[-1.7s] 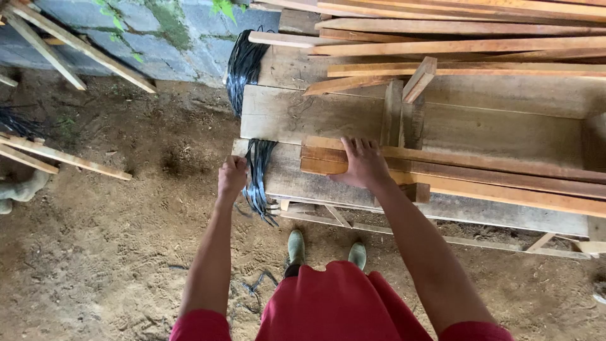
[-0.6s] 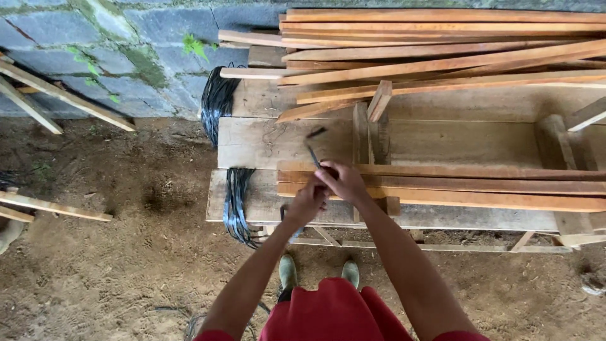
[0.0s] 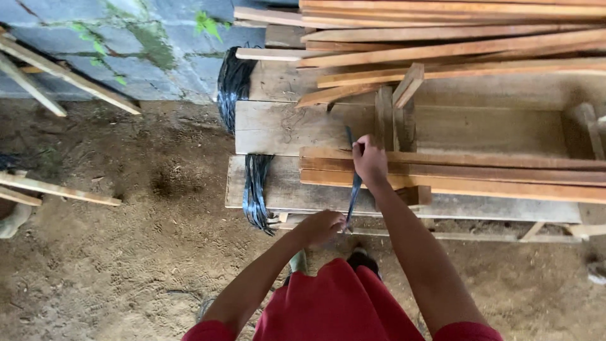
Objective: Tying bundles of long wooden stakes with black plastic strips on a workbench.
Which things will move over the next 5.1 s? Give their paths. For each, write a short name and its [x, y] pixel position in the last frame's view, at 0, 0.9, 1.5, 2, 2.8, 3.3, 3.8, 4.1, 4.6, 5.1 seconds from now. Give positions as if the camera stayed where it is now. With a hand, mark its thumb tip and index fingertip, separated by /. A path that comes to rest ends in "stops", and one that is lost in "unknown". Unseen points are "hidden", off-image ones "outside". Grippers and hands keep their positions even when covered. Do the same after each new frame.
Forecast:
bundle of long wooden stakes: [453, 175] [453, 175] [453, 175] [468, 182] stops
black plastic strip: [355, 188] [340, 178] [329, 178] [338, 204] [357, 183] [373, 181] [368, 149] [363, 145] [357, 147] [360, 155]
left hand: [342, 225]/[343, 224] [341, 195]/[329, 186] [333, 202]/[330, 200] [340, 208]/[339, 200] [353, 218]/[348, 194] [364, 198]/[375, 183] [361, 160]/[362, 163] [359, 156]/[357, 156] [361, 154]/[349, 152] [367, 160]/[356, 158]
right hand: [354, 147]/[358, 146] [345, 153]/[343, 147] [332, 148]/[336, 158] [343, 170]/[352, 161] [358, 185]/[354, 182] [374, 140]/[369, 133] [369, 125]/[368, 135] [364, 121]/[368, 133] [366, 134]/[369, 133] [371, 141]/[370, 137]

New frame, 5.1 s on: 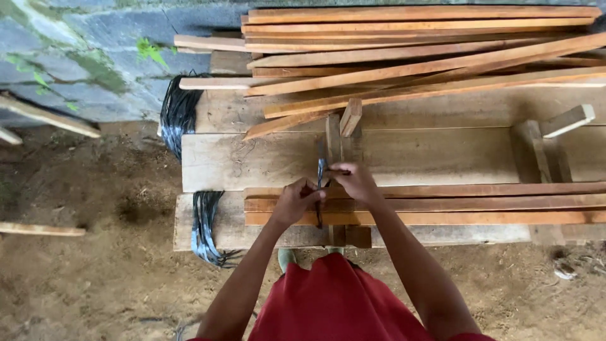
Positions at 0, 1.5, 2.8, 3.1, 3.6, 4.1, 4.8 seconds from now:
left hand: [326, 197]/[317, 193] [334, 178]/[328, 177] [320, 175]/[326, 181] [309, 178]/[312, 184] [276, 192]/[278, 196] [299, 192]/[300, 196] [299, 176]/[302, 178]
right hand: [329, 175]/[330, 169] [332, 172]/[332, 171] [335, 181]/[324, 180] [337, 183]/[329, 180] [350, 181]/[344, 178] [331, 183]/[331, 185] [331, 163]/[329, 168]

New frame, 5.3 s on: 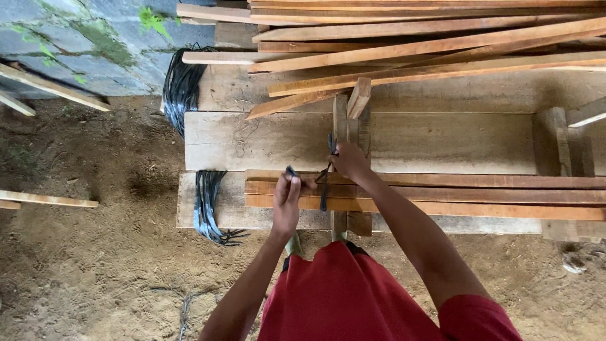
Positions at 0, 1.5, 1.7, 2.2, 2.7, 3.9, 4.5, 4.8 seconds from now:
left hand: [293, 177]/[301, 181] [304, 159]/[310, 164] [294, 170]/[302, 175] [297, 184]/[305, 190] [311, 185]/[319, 189] [296, 165]/[303, 172] [308, 170]/[301, 188] [310, 169]/[307, 190]
right hand: [332, 156]/[339, 150] [323, 138]/[326, 145] [319, 136]/[321, 145] [314, 142]/[313, 153] [303, 144]/[307, 153] [319, 141]/[320, 150] [303, 150]/[308, 158] [302, 142]/[306, 153]

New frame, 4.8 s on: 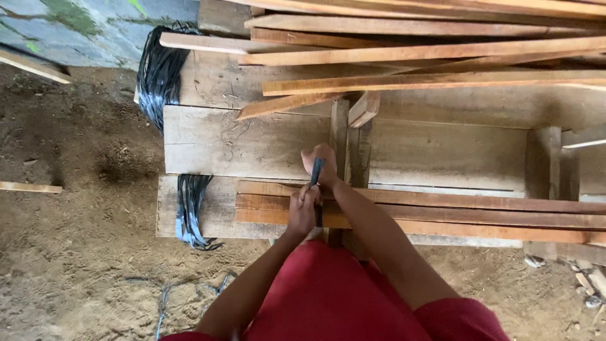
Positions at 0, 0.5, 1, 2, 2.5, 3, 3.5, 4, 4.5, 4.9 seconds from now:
left hand: [316, 181]/[311, 204] [304, 185]/[317, 204] [319, 197]/[320, 215] [308, 184]/[323, 195] [314, 200]/[318, 214] [301, 177]/[312, 187] [307, 183]/[307, 200] [298, 190]/[310, 186] [310, 163]/[306, 178] [303, 152]/[302, 166]
right hand: [305, 145]/[308, 158] [305, 144]/[312, 156] [298, 158]/[304, 162] [305, 147]/[312, 152] [317, 173]/[313, 175] [298, 155]/[302, 158] [297, 156]/[303, 161] [298, 147]/[302, 149] [332, 144]/[330, 158] [316, 198]/[313, 191]

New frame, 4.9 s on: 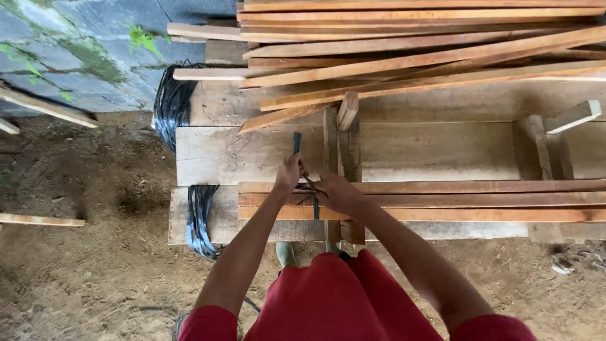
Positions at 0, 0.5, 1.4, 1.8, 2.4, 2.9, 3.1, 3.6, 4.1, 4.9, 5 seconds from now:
left hand: [302, 153]/[303, 166] [309, 176]/[307, 182] [323, 178]/[322, 176] [320, 179]/[315, 176] [323, 176]/[313, 180] [323, 182]/[314, 183] [316, 186]/[313, 182] [315, 188]/[304, 177] [316, 187]/[304, 183] [312, 184]/[301, 187] [312, 183]/[301, 186]
right hand: [318, 193]/[315, 188] [315, 192]/[318, 193] [330, 158]/[329, 169] [309, 150]/[310, 163] [318, 185]/[317, 176] [319, 185]/[318, 182] [319, 184]/[320, 182] stops

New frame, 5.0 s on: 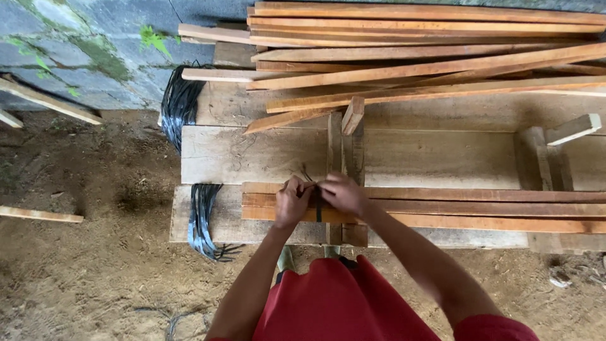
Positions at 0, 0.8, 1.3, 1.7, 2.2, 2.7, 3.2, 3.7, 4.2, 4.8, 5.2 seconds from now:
bundle of long wooden stakes: [424, 207] [424, 207] [424, 207] [424, 207] [424, 207] [409, 206] [419, 210] [411, 207] [412, 197] stops
left hand: [313, 187]/[301, 191] [314, 186]/[314, 183] [318, 189]/[315, 189] [316, 199]/[315, 202] [313, 203]/[310, 204] [268, 178]/[260, 185] [265, 183]/[265, 181] [255, 192]/[257, 176] [214, 202]/[206, 200] [197, 199]/[181, 198] [202, 201]/[199, 201]
right hand: [321, 189]/[323, 189] [319, 185]/[318, 186] [322, 183]/[322, 184] [310, 167]/[317, 167] [319, 167]/[320, 164] [364, 181]/[374, 186] [368, 180]/[374, 189] [369, 176]/[374, 178] stops

